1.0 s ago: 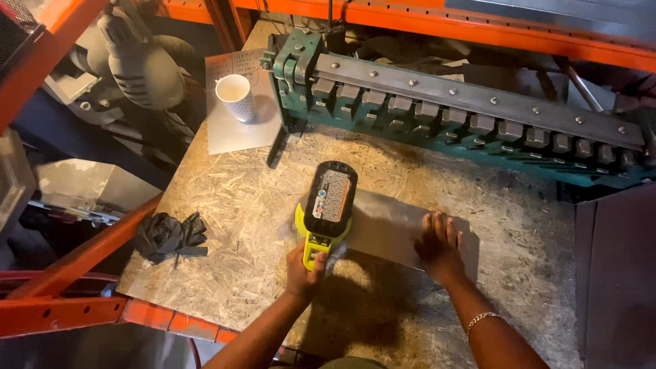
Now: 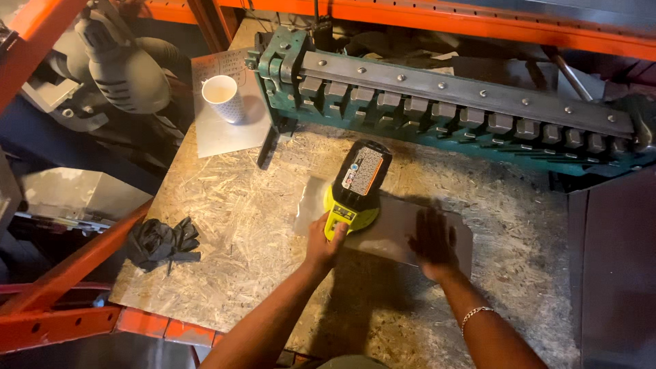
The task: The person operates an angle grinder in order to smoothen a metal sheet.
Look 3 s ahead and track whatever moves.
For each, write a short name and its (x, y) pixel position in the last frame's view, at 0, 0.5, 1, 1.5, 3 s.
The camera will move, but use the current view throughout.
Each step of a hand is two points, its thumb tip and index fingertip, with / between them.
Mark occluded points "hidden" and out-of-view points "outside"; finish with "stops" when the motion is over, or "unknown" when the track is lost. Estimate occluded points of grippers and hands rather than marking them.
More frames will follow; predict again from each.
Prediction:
left hand: (346, 221)/(343, 227) (353, 261)/(351, 260) (349, 229)/(342, 225) (316, 207)/(316, 218) (328, 214)/(325, 222)

